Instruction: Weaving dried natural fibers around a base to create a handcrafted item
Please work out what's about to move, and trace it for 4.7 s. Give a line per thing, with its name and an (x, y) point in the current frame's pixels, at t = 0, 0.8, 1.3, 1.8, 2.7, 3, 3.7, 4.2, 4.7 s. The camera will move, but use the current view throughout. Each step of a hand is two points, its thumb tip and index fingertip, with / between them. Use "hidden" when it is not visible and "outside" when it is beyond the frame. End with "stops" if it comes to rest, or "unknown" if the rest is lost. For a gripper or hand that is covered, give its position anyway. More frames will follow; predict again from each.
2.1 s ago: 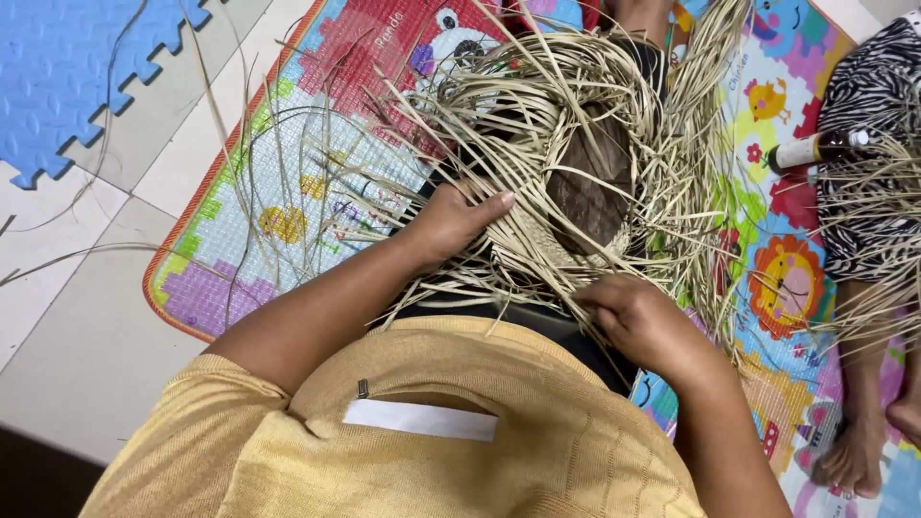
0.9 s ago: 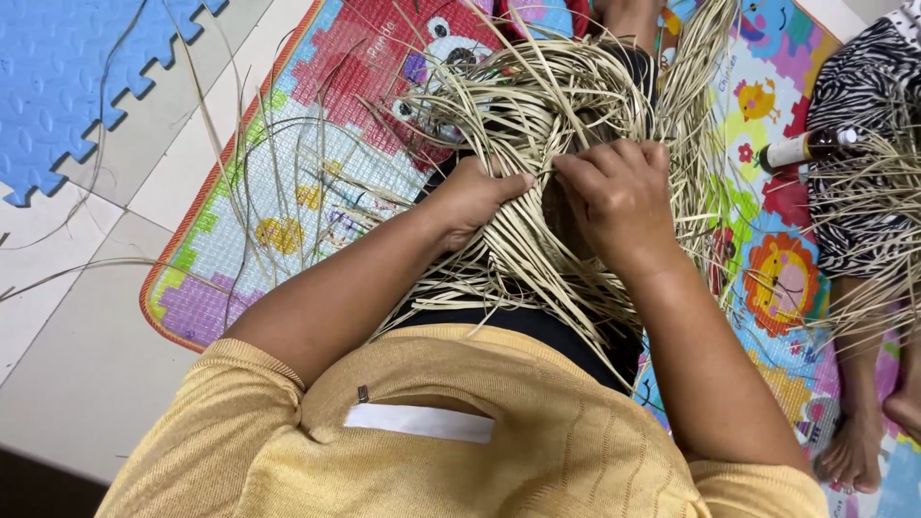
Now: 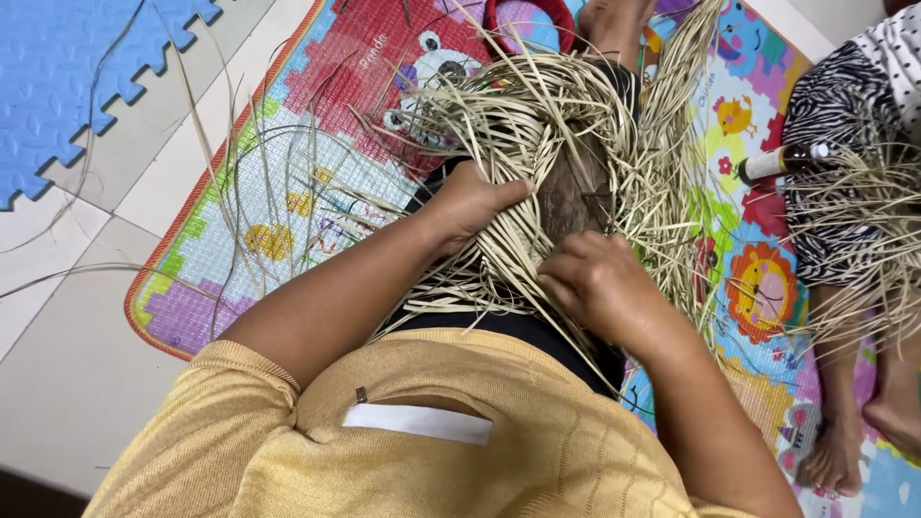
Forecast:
left hand: (523, 189)/(510, 193) (530, 188)/(521, 194) (535, 187)/(518, 202) (538, 182)/(519, 196) (522, 182)/(514, 187) (520, 199)/(513, 190) (516, 185)/(513, 194) (512, 176)/(506, 184) (498, 184)/(493, 183)
right hand: (549, 268)/(549, 270) (538, 184)/(540, 188) (550, 203)/(548, 214) (539, 161)/(532, 170) (546, 179)/(539, 172) (533, 187)/(524, 174) (553, 183)/(537, 173) (413, 296)/(400, 284) (414, 307)/(405, 295)

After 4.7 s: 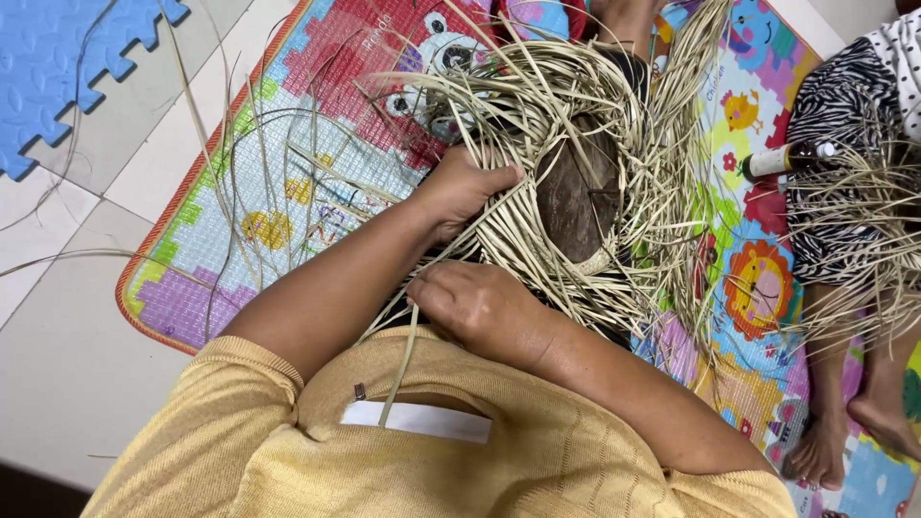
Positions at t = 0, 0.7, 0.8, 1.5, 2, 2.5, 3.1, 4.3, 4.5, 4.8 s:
left hand: (512, 177)/(505, 174) (483, 217)/(476, 214) (479, 222)/(473, 222) (498, 212)/(484, 214) (498, 211)/(494, 210) (491, 206)/(491, 211) (478, 215)/(477, 218) (474, 223)/(482, 224) (471, 223)/(484, 218) (480, 216)/(486, 220)
right hand: (421, 299)/(413, 287) (420, 305)/(412, 289) (420, 308)/(411, 291) (417, 312)/(402, 293) (421, 310)/(409, 297) (476, 282)/(456, 268) (556, 238)/(560, 169) (489, 220)/(484, 204) (497, 235)/(494, 224) (495, 234)/(492, 226)

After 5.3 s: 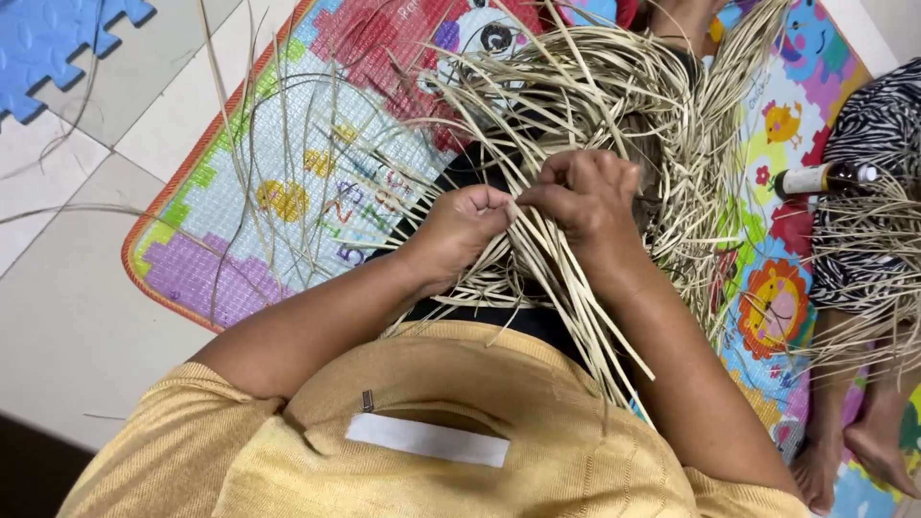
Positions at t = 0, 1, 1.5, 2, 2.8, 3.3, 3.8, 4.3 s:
right hand: (527, 217)/(523, 204) (510, 216)/(515, 193) (534, 222)/(534, 205) (539, 240)/(538, 228) (543, 219)/(545, 206) (537, 222)/(539, 212) (536, 226)/(546, 217) (541, 226)/(547, 224)

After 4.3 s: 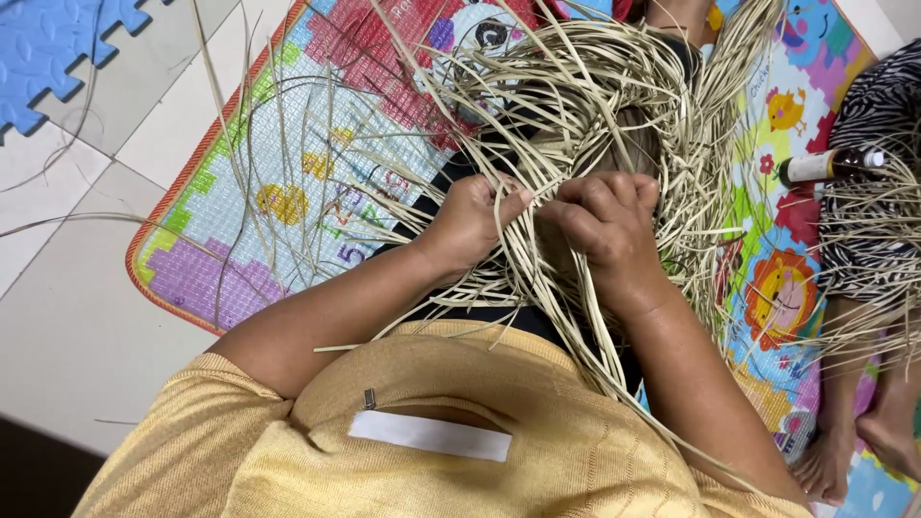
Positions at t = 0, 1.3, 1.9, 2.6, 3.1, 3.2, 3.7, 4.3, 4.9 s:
left hand: (523, 196)/(522, 205) (535, 200)/(532, 203) (541, 191)/(539, 192) (551, 196)/(552, 186) (545, 196)/(551, 196) (536, 198)/(551, 187) (541, 191)/(545, 183) (543, 185)/(543, 180) (544, 193)/(548, 194)
right hand: (537, 217)/(542, 214) (537, 165)/(548, 164) (555, 210)/(556, 195) (575, 185)/(562, 185) (563, 173)/(566, 167) (568, 176)/(558, 178) (564, 184)/(561, 181) (561, 188)/(561, 182) (565, 213)/(564, 208)

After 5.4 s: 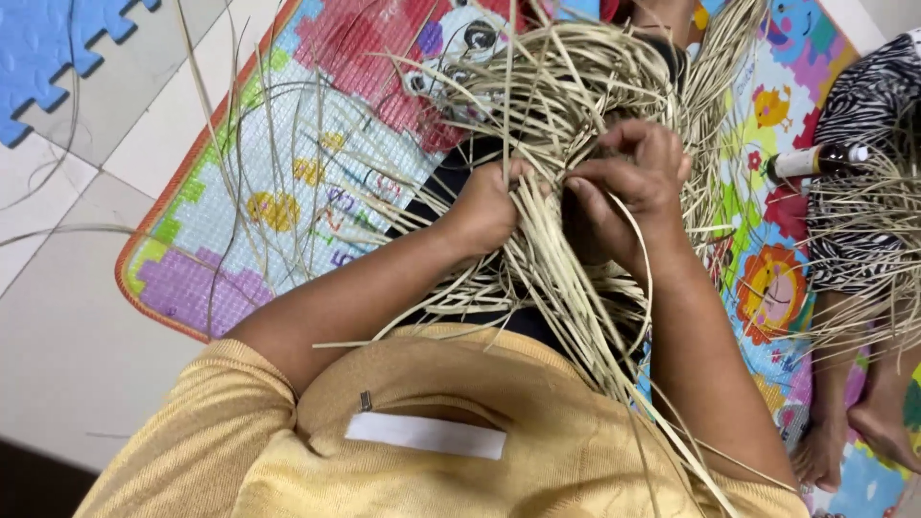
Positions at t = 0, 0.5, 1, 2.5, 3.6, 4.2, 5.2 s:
left hand: (551, 192)/(545, 190) (548, 188)/(546, 191) (543, 192)/(541, 186) (550, 185)/(547, 185) (541, 182)/(543, 183) (532, 179)/(536, 177) (549, 188)/(547, 175)
right hand: (571, 174)/(575, 172) (575, 175)/(565, 167) (553, 176)/(548, 170) (574, 185)/(571, 192) (551, 165)/(562, 167) (560, 168)/(571, 172) (566, 220)/(552, 186)

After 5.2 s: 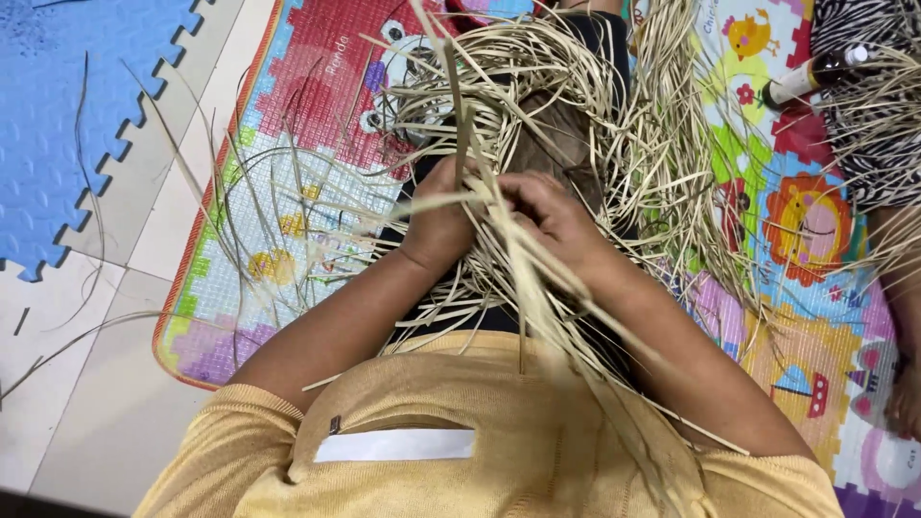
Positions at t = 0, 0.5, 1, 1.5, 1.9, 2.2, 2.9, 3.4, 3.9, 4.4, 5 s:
straw weaving around a brown base: (541, 158) (537, 158) (541, 161) (538, 162) (541, 156) (538, 164) (529, 167) (538, 170) (529, 170) (523, 171) (531, 181)
left hand: (500, 188)/(493, 176) (484, 177)/(488, 177) (483, 172)/(490, 171) (458, 141)/(455, 152) (260, 102)/(334, 119) (304, 145)/(335, 166) (503, 179)/(478, 182) (502, 184)/(498, 187) (502, 183)/(498, 188) (506, 175)/(506, 183) (518, 194)/(518, 185)
right hand: (510, 216)/(490, 188) (499, 225)/(494, 189) (487, 274)/(466, 241) (497, 284)/(484, 269) (535, 286)/(500, 281) (538, 288)/(506, 286) (653, 291)/(625, 295) (528, 168)/(518, 166) (512, 173)/(517, 170) (497, 172)/(508, 179) (493, 49)/(488, 43)

